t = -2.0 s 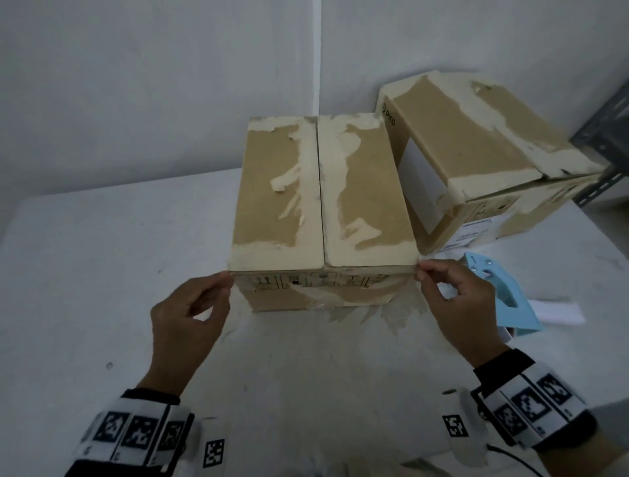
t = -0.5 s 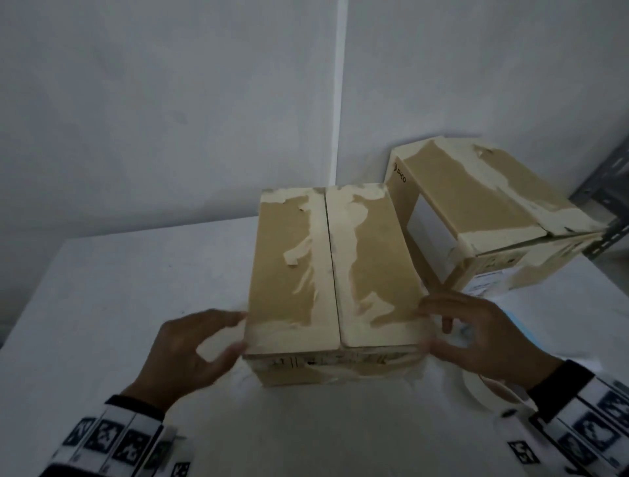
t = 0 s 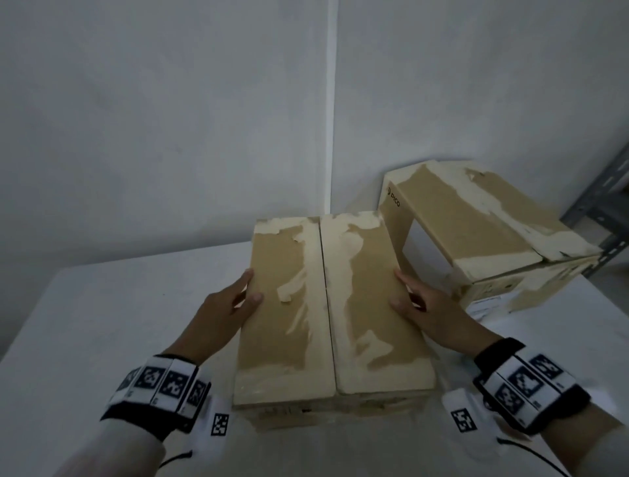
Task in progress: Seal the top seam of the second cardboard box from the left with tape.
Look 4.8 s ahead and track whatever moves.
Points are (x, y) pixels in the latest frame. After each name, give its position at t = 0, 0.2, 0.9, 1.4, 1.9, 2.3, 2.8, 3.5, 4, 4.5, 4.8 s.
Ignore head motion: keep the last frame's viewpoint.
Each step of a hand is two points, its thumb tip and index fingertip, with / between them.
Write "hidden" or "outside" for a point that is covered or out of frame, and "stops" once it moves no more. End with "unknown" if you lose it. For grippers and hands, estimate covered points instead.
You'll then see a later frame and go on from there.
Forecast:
cardboard box with torn patches: (329, 315) (334, 334) (342, 363) stops
blue tape dispenser with tape roll: (509, 417) (509, 417) (509, 417) (544, 399) (596, 397) outside (440, 264) (335, 217) (349, 188) (352, 194) (346, 185)
left hand: (260, 292)/(250, 264) (261, 315)/(250, 280) (266, 327)/(255, 316) (286, 308)/(279, 287) (295, 304)/(284, 286) (287, 300)/(282, 282) (284, 254)/(287, 239) (268, 226)/(300, 247) (278, 242)/(298, 246) (294, 257)/(300, 253) (287, 256)/(294, 251)
right hand: (389, 297)/(393, 267) (397, 320)/(398, 281) (499, 378)/(491, 351) (542, 397)/(530, 356) (541, 393)/(529, 368) (523, 350)/(515, 312) (400, 282)/(393, 264) (384, 262)/(377, 248) (388, 252)/(374, 241) (378, 259)/(378, 248) (394, 264)/(372, 235)

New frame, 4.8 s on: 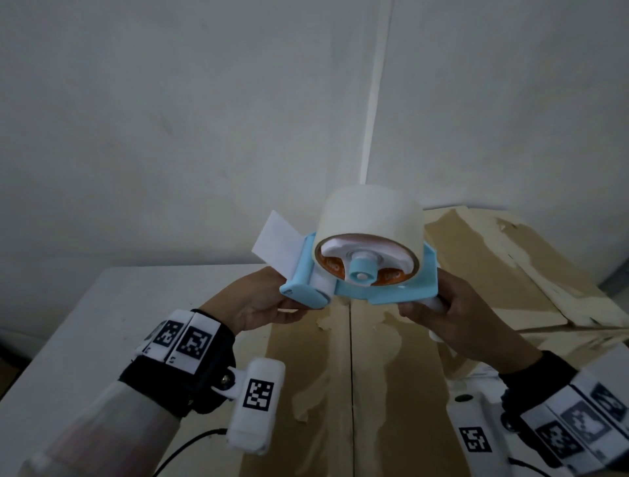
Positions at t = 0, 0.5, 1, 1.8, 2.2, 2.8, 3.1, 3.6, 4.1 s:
blue tape dispenser with tape roll: (364, 254) (358, 246) (360, 232) (402, 234) (405, 242) (374, 251) (370, 254) (374, 259) (377, 259)
left hand: (310, 285)/(317, 282) (301, 276)/(306, 273) (297, 273)/(303, 270) (265, 260)/(264, 263) (270, 264)/(270, 269) (264, 275)/(262, 284) (262, 281)/(262, 289) (277, 306)/(283, 309) (277, 319)/(272, 315)
right hand: (408, 309)/(391, 278) (401, 292)/(382, 264) (398, 276)/(385, 251) (420, 272)/(421, 255) (430, 274)/(427, 254) (412, 272)/(395, 254) (406, 276)/(390, 258) (393, 287)/(390, 268) (397, 292)/(390, 276)

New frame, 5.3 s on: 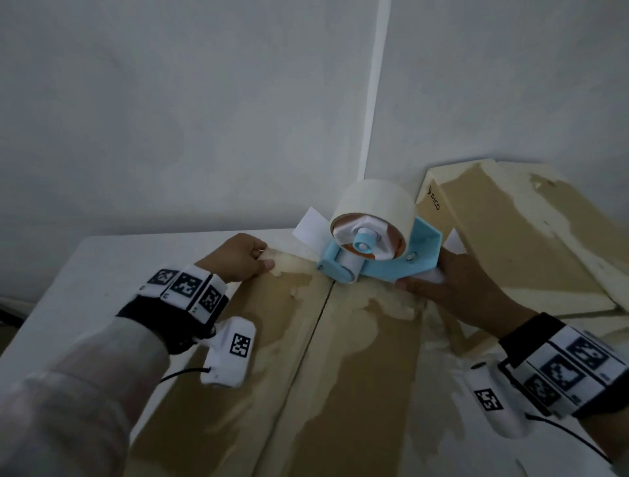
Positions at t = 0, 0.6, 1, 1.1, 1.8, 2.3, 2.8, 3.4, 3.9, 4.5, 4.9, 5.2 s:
cardboard box with torn patches: (295, 374) (281, 378) (286, 396) (291, 408) (291, 408) (291, 408) (291, 408) (291, 408) (291, 408) (296, 438) (276, 393) (284, 367)
blue tape dispenser with tape roll: (374, 239) (373, 238) (386, 246) (414, 260) (499, 313) (514, 320) (503, 331) (529, 401) (494, 431) (493, 468) stops
left hand: (273, 262)/(264, 249) (281, 250)/(264, 260) (277, 250)/(259, 262) (275, 249)/(258, 261) (279, 250)/(268, 260) (279, 249)/(267, 255) (279, 250)/(263, 249) (413, 382)/(388, 292) (416, 378)/(390, 291) (396, 341)/(386, 298) (313, 271)/(324, 254) (307, 259)/(312, 254)
right hand: (395, 283)/(401, 259) (397, 289)/(399, 265) (413, 302)/(418, 277) (439, 313)/(443, 291) (518, 374)/(518, 356) (538, 392)/(517, 358) (547, 394)/(516, 363) (567, 452)/(573, 422) outside/(543, 450) (565, 416)/(546, 395) (380, 310)/(370, 284) (359, 295)/(353, 271)

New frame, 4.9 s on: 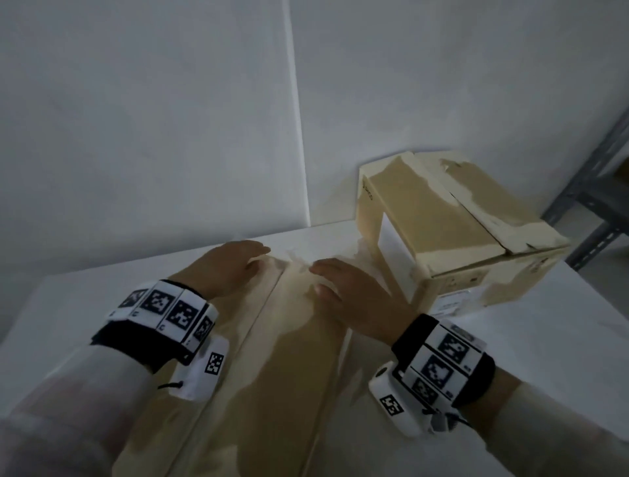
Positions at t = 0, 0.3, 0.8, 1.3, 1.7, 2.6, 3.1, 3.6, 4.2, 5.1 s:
cardboard box with torn patches: (236, 369) (246, 350) (244, 346) (244, 346) (244, 346) (257, 359) (260, 355) (250, 377) (227, 354) (153, 298)
left hand: (260, 261)/(270, 247) (256, 253)/(263, 251) (251, 244)/(249, 254) (237, 241)/(233, 249) (237, 244)/(241, 240) (222, 254)/(232, 240) (217, 256)/(230, 235) (221, 330)/(214, 286) (180, 468)/(182, 362) (117, 334)/(113, 330)
right hand: (317, 281)/(308, 263) (303, 275)/(297, 257) (298, 274)/(307, 263) (333, 264)/(350, 280) (336, 271)/(340, 280) (331, 255)/(326, 232) (326, 249)/(314, 228) (287, 353)/(293, 296) (255, 331)/(266, 293) (191, 312)/(212, 262)

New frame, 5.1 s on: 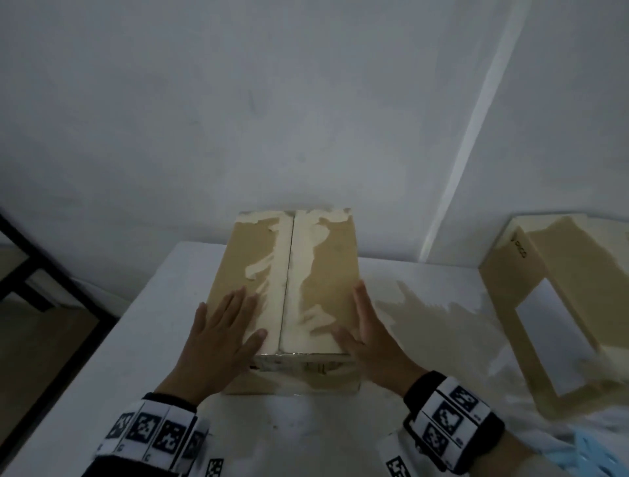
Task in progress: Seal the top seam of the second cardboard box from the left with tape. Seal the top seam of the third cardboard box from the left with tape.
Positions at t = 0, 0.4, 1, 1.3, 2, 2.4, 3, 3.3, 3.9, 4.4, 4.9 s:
cardboard box with torn patches: (287, 295) (221, 284) (191, 274) (223, 275) stops
blue tape dispenser with tape roll: (595, 457) (595, 457) (595, 457) (595, 457) outside outside outside outside outside outside outside
left hand: (261, 322)/(245, 314) (209, 288)/(208, 278) (207, 280)/(188, 258) (303, 322)/(289, 287) (535, 426)/(501, 379) (504, 395)/(497, 366) (574, 367)/(603, 408) (597, 368)/outside outside outside outside
right hand: (330, 324)/(354, 279) (258, 294)/(273, 265) (253, 306)/(262, 272) (345, 330)/(354, 299) outside outside outside outside outside outside outside

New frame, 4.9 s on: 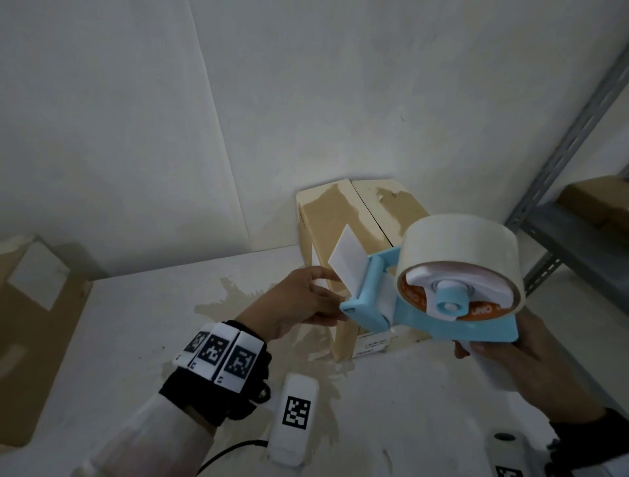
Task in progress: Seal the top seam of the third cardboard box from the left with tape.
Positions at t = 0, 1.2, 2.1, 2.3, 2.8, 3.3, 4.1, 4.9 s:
cardboard box with shipping label: (374, 254) (362, 285) (330, 321) (319, 341) (329, 365) stops
blue tape dispenser with tape roll: (444, 288) (500, 197) (436, 222) (431, 244) (409, 265) (339, 257) (261, 227) (272, 245)
left hand: (348, 303)/(348, 283) (322, 250)/(309, 236) (264, 281)/(226, 258) (243, 308)/(206, 283) (241, 280)/(255, 297) (270, 279)/(276, 289) (226, 261)/(225, 258) (206, 258)/(202, 261)
right hand: (468, 337)/(460, 332) (471, 255)/(476, 250) (426, 266)/(439, 249) (423, 289)/(433, 270) (410, 323)/(401, 314) (350, 327)/(349, 305) (288, 278)/(289, 242) (309, 293)/(302, 296)

